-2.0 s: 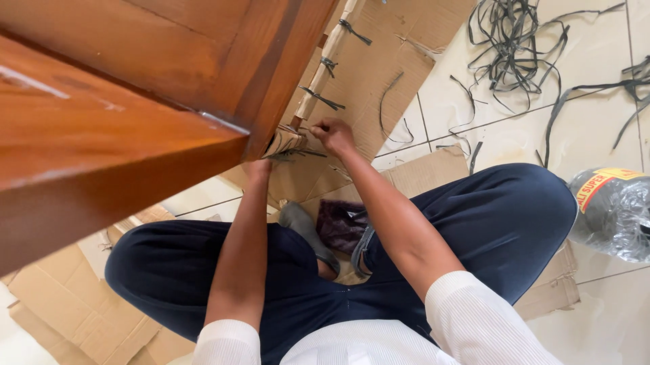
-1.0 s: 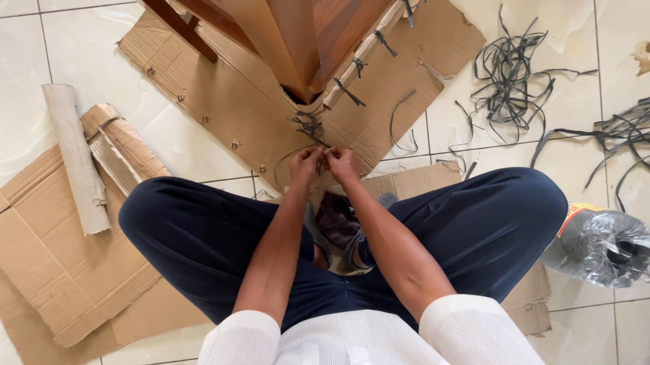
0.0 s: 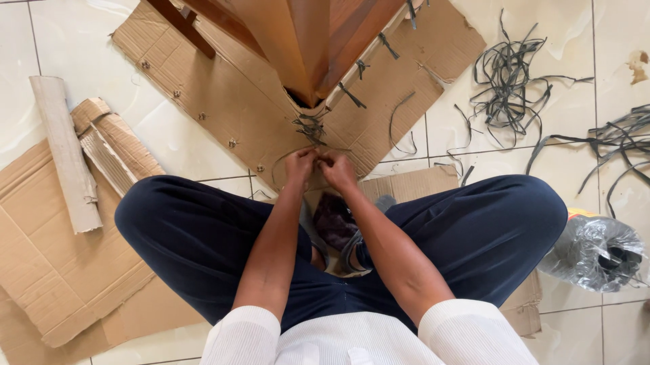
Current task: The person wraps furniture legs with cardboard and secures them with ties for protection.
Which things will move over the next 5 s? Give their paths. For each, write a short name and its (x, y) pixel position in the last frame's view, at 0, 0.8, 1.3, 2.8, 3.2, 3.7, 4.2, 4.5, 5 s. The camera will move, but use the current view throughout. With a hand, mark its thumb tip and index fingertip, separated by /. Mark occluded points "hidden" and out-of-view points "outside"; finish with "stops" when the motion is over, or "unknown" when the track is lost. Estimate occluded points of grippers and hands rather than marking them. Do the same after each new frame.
left hand: (317, 150)/(318, 149) (311, 157)/(314, 152) (308, 157)/(310, 153) (307, 150)/(310, 145) (308, 155)/(306, 149) (296, 149)/(293, 150) (293, 147)/(290, 147) (292, 150)/(294, 148) (296, 157)/(302, 153)
right hand: (319, 163)/(318, 161) (316, 148)/(320, 148) (319, 153)/(316, 149) (314, 149)/(316, 146) (314, 157)/(315, 150) (325, 146)/(330, 145) (329, 145)/(334, 145) (330, 148)/(330, 145) (324, 156)/(324, 151)

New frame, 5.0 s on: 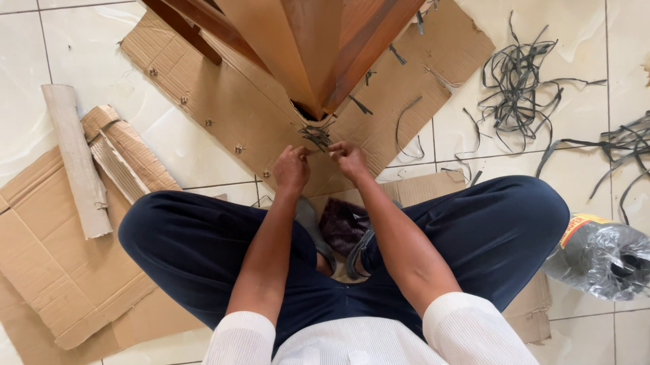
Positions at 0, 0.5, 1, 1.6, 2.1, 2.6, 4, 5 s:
left hand: (303, 156)/(310, 152) (320, 161)/(320, 157) (319, 148)/(320, 151) (319, 146)/(318, 146) (320, 147)/(319, 148) (319, 151)/(316, 147) (303, 136)/(306, 141) (316, 140)/(316, 139)

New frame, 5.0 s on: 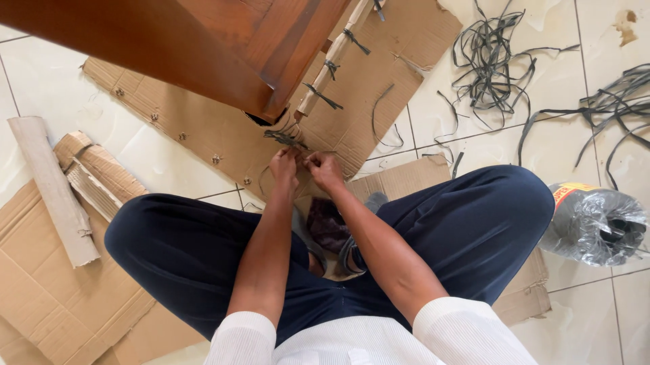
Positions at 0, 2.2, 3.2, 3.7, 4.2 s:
wooden chair: (213, 49) outside outside outside outside
long black plastic tie: (301, 156) (409, 1) stops
left hand: (296, 148)/(295, 147) outside outside outside outside
right hand: (305, 161)/(309, 161) (245, 141)/(261, 41) outside outside outside

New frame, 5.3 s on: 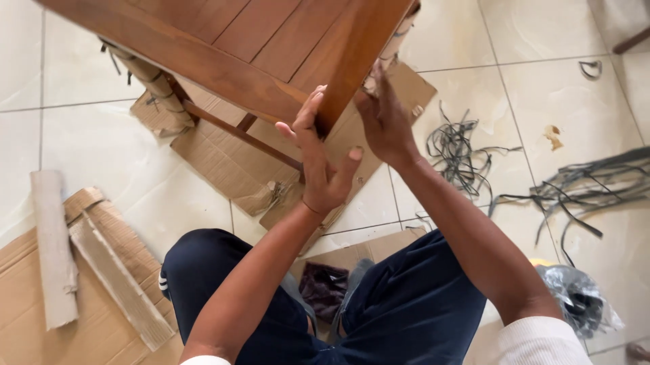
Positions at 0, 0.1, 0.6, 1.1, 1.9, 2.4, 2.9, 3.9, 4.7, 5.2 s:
wooden chair: (269, 56) (264, 53) (263, 80) stops
curled corrugated cardboard strip: (120, 282) (120, 282) (120, 282) (120, 282) (120, 282) (120, 282) (110, 284) (258, 186) (284, 207) (320, 171)
left hand: (355, 148)/(315, 97) (372, 150)/(332, 95) (384, 184)/(353, 129) (326, 212)/(324, 204) (248, 239)/(243, 231) (205, 260)/(193, 257) (166, 278)/(154, 292) (256, 248)/(252, 221) (264, 213)/(270, 207) (288, 180)/(270, 153)
right hand: (362, 95)/(384, 61) (362, 110)/(375, 79) (345, 195)/(344, 165) (324, 222)/(328, 218) (274, 261)/(276, 251) (260, 273)/(261, 263) (260, 273)/(262, 262) (273, 196)/(263, 183) (285, 221)/(286, 201) (329, 186)/(323, 183)

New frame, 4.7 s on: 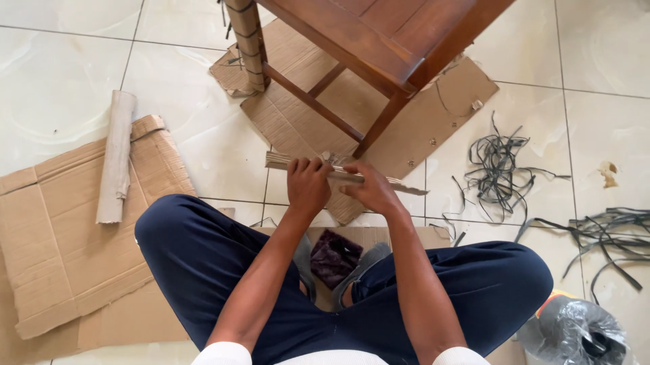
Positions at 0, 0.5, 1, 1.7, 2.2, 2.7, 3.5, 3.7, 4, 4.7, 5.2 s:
curled corrugated cardboard strip: (343, 173) (382, 150) (384, 135) (386, 132) (384, 127) (380, 141) (371, 150) stops
tangled bunch of black ties: (497, 172) (497, 172) (497, 172) (497, 172) (497, 172) (497, 172) (497, 172) (497, 172) (497, 172) (503, 167) (464, 188)
left hand: (323, 175)/(330, 171) (370, 140)/(362, 110) (386, 144)/(371, 116) (404, 135)/(386, 114) (401, 125)/(393, 119) (396, 140)/(383, 134) (381, 172)/(348, 161) (386, 193)/(372, 186) (385, 218)/(377, 201) (378, 226)/(377, 212) (385, 225)/(382, 214)
right hand: (341, 187)/(346, 169) (385, 166)/(380, 162) (383, 152)/(382, 148) (369, 146)/(377, 127) (364, 142)/(384, 121) (365, 153)/(382, 135) (381, 175)/(405, 156) (390, 186)/(410, 172) (418, 195)/(435, 192) (455, 190)/(475, 182) (429, 212)/(430, 213)

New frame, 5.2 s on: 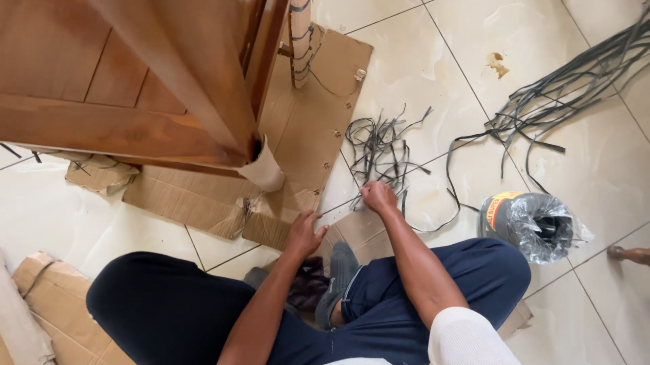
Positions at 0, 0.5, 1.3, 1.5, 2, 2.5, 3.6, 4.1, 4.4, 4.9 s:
curled corrugated cardboard strip: (264, 170) (264, 170) (264, 170) (264, 170) (264, 170) (264, 170) (251, 164) (243, 155) (240, 155) (242, 167)
short black plastic tie: (342, 204) (340, 207) (334, 210) (338, 209) (310, 202) (301, 191) (264, 136) (253, 161) (244, 165) (240, 175)
tangled bunch of black ties: (379, 150) (369, 160) stops
left hand: (325, 227)/(318, 217) (325, 225)/(319, 216) (319, 224)/(315, 216) (319, 219)/(315, 212) (308, 200)/(308, 192) (303, 205)/(303, 201) (261, 155)/(244, 149) (253, 156)/(241, 143) (250, 159)/(240, 144) (246, 168)/(221, 148)
right hand: (362, 188)/(365, 187) (364, 199)/(367, 196) (357, 189)/(358, 187) (358, 183)/(370, 172) (317, 212)/(316, 197) (313, 193)/(308, 189) (270, 143)/(266, 136) (236, 177)/(238, 141) (214, 187)/(219, 146) (218, 188)/(224, 159)

